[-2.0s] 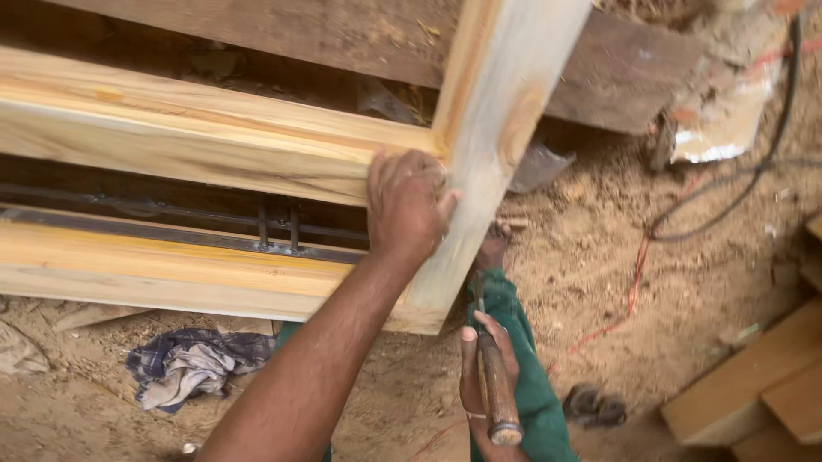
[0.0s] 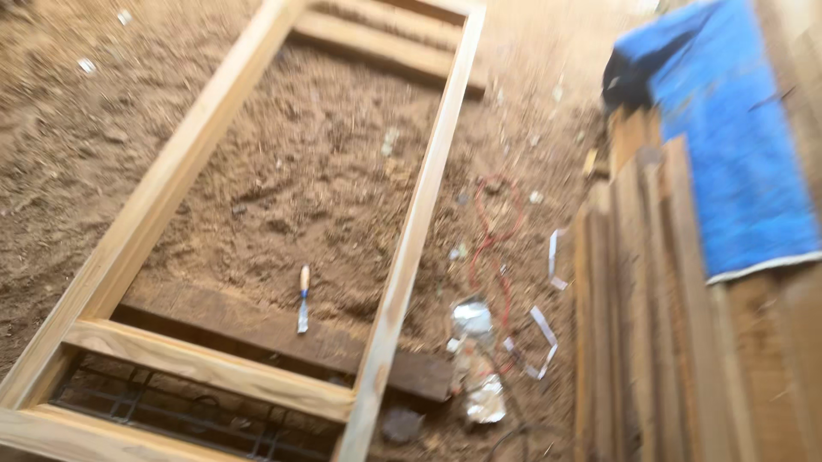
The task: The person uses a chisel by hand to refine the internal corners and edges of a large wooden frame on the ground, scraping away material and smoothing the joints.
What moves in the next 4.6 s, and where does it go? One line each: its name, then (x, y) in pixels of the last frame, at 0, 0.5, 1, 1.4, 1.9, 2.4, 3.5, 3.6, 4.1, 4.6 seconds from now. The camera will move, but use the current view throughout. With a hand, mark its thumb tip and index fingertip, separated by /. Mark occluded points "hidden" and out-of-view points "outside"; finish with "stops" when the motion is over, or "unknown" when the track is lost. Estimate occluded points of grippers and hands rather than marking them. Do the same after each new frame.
wide-bladed chisel with dark wooden handle: hidden hidden (693, 254) (659, 137) (628, 34) outside (463, 42) stops
left hand: (340, 442)/(336, 442) (456, 371)/(450, 365) (453, 248)/(442, 253) (419, 168)/(407, 178) (555, 16)/(533, 19) outside (465, 40)/(467, 35) stops

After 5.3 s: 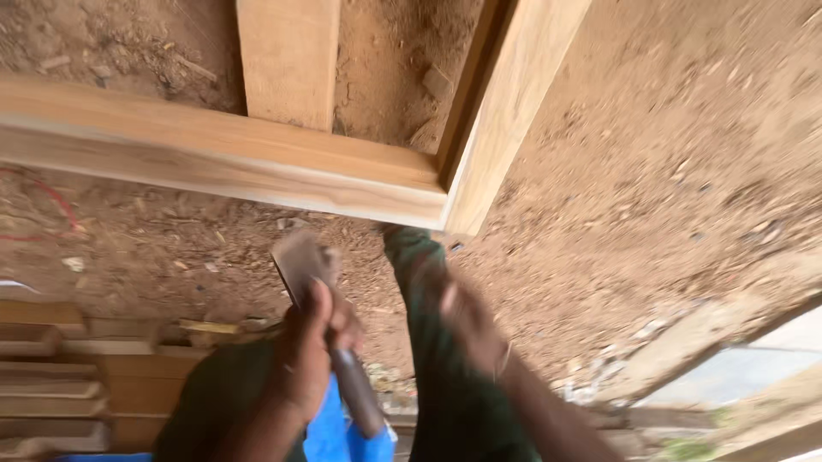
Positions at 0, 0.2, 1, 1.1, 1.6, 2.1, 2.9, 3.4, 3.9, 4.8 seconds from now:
wide-bladed chisel with dark wooden handle: (331, 334) (422, 364) (502, 214) (500, 212) (495, 224) (483, 223) (489, 228) (487, 224) (512, 217) (486, 228)
left hand: (319, 284)/(336, 322) (372, 310)/(408, 319) (457, 184)/(488, 182) (454, 182)/(484, 182) (460, 189)/(480, 187) (453, 180)/(478, 186) (461, 184)/(483, 187) (468, 185)/(489, 192) (464, 179)/(486, 183) (458, 187)/(476, 193)
right hand: (448, 297)/(436, 287) (446, 423)/(438, 381) (509, 229)/(520, 202) (510, 223)/(527, 199) (487, 234)/(510, 206) (482, 236)/(490, 209) (483, 240)/(485, 210) (476, 241)/(481, 212) (532, 237)/(528, 201) (483, 240)/(488, 210)

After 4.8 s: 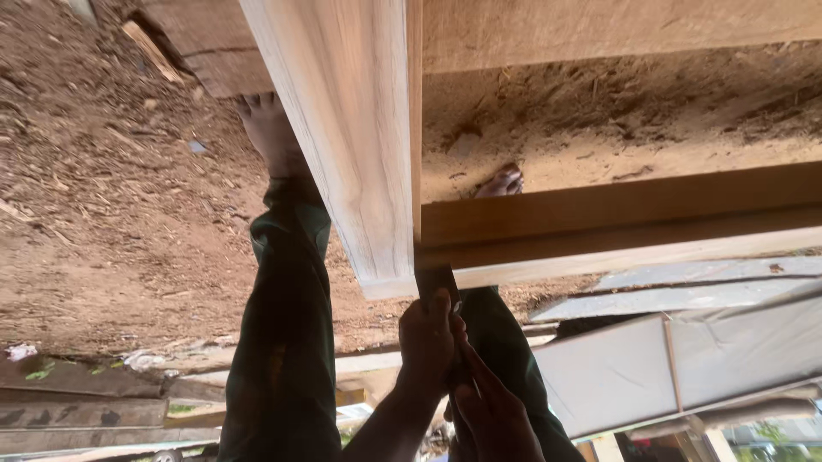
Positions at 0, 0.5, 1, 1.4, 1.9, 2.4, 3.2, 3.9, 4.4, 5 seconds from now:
wide-bladed chisel with dark wooden handle: (453, 359) (443, 345) (468, 359) (455, 359) (448, 359) (445, 341) (445, 352) (451, 357) (417, 350) (402, 339)
left hand: (440, 283)/(451, 307) (437, 274)/(445, 298) (459, 291)/(468, 311) (444, 288)/(454, 307) (439, 284)/(448, 305) (440, 285)/(448, 309) (444, 283)/(451, 307) (460, 294)/(455, 312) (424, 293)/(401, 313) (407, 288)/(387, 309)
right hand: (458, 380)/(457, 337) (446, 373)/(449, 320) (483, 389)/(477, 348) (466, 383)/(461, 339) (454, 381)/(452, 334) (452, 375)/(452, 327) (445, 378)/(451, 332) (446, 364)/(440, 323) (439, 382)/(429, 338) (431, 368)/(410, 327)

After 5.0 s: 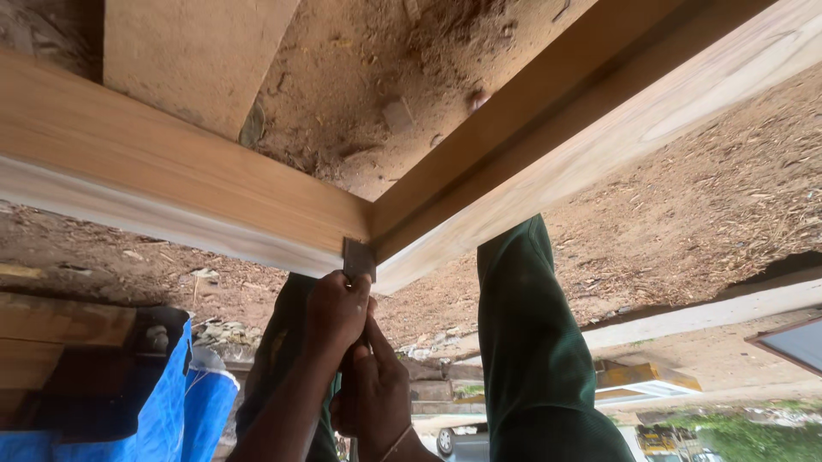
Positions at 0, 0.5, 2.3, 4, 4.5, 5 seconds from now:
wide-bladed chisel with dark wooden handle: (355, 331) (349, 343) (450, 224) (427, 204) (426, 201) (412, 213)
left hand: (365, 282)/(361, 305) (364, 283)/(361, 304) (176, 233)/(183, 218) unknown
right hand: (362, 356)/(357, 320) (355, 365)/(354, 324) (488, 264)/(476, 217) (465, 201)/(413, 188) (458, 200)/(404, 186) (446, 210)/(399, 195)

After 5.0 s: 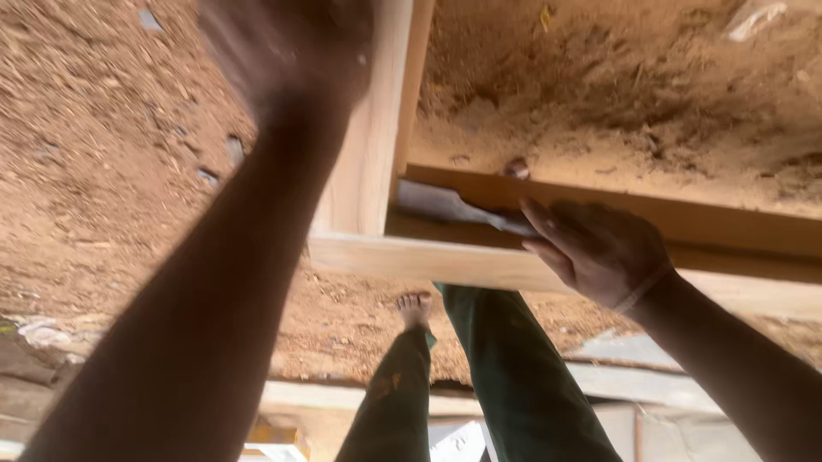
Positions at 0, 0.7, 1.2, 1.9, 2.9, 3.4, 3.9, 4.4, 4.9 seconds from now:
wide-bladed chisel with dark wooden handle: (501, 222) (573, 287) (367, 313) (349, 313) (348, 301) (343, 322) (470, 344) (403, 351) (401, 356)
right hand: (536, 245)/(532, 202) (581, 356)/(559, 320) (371, 323)/(372, 277) (361, 277)/(361, 246) (368, 272)/(360, 240) (364, 285)/(358, 249) (483, 330)/(508, 293) (413, 363)/(406, 321) (404, 377)/(406, 330)

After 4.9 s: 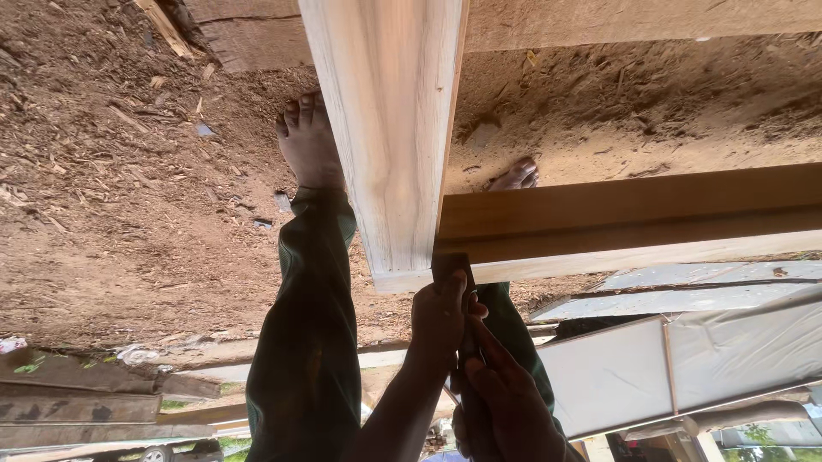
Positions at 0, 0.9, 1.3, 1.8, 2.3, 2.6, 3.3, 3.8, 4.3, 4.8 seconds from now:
wide-bladed chisel with dark wooden handle: (467, 344) (458, 343) (494, 338) (526, 335) (541, 321) (506, 317) (498, 318) (487, 299) (503, 322) (483, 326)
left hand: (458, 271)/(472, 293) (454, 258)/(467, 281) (483, 283)/(487, 303) (479, 307)/(458, 251) (501, 316)/(485, 261) (513, 319)/(513, 274) (504, 317)/(499, 283) (492, 286)/(489, 249) (505, 318)/(502, 284) (484, 306)/(486, 280)
right hand: (476, 362)/(466, 324) (466, 345)/(462, 309) (478, 355)/(475, 314) (531, 370)/(530, 324) (559, 364)/(543, 312) (528, 336)/(506, 298) (515, 330)/(499, 293) (498, 302)/(473, 271) (521, 325)/(498, 293) (491, 334)/(475, 296)

